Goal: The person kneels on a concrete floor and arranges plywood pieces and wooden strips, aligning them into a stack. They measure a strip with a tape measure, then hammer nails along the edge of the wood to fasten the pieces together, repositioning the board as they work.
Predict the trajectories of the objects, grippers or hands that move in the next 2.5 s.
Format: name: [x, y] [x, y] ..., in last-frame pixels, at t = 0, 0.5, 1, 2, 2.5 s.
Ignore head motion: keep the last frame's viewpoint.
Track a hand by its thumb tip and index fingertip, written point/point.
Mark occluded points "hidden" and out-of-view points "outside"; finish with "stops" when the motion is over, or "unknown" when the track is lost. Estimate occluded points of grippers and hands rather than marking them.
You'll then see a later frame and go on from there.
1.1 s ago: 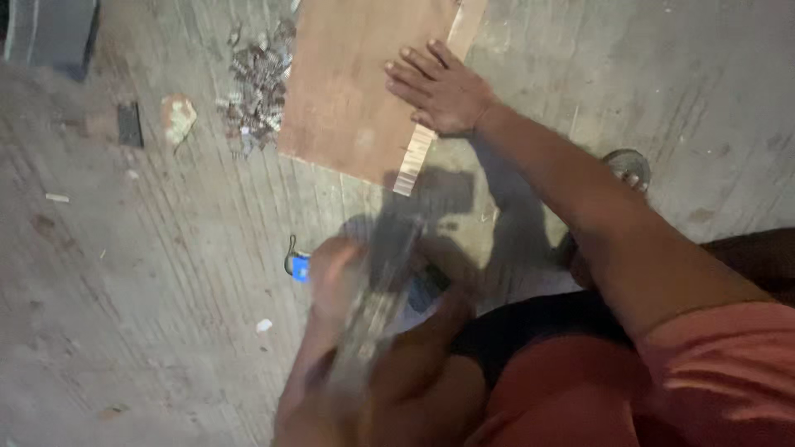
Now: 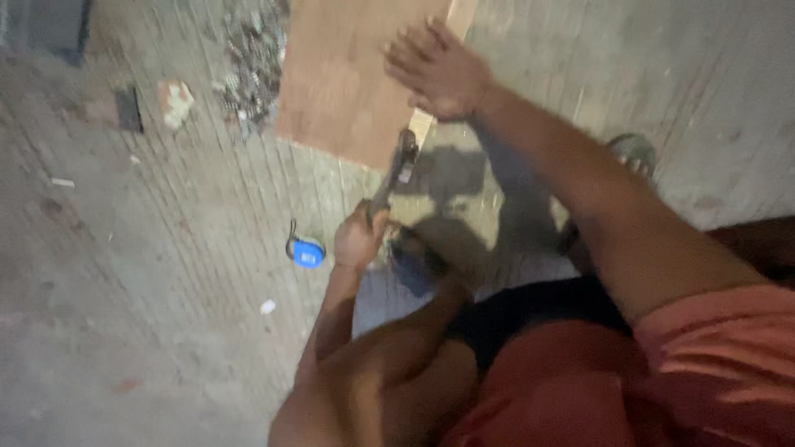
hammer with metal head: [391, 176] [373, 174] [337, 246] [340, 236] [344, 227]
plywood board with wooden edge strip: [358, 62] [358, 62] [372, 17] [423, 43] [480, 61]
left hand: [383, 215]/[371, 205] [372, 215]/[368, 215] [300, 165]/[285, 157] [338, 190]/[324, 178] [359, 237]/[335, 220]
right hand: [410, 101]/[382, 58] [411, 98]/[384, 54] [430, 80]/[445, 28] [485, 63]/outside [493, 145]/[464, 125]

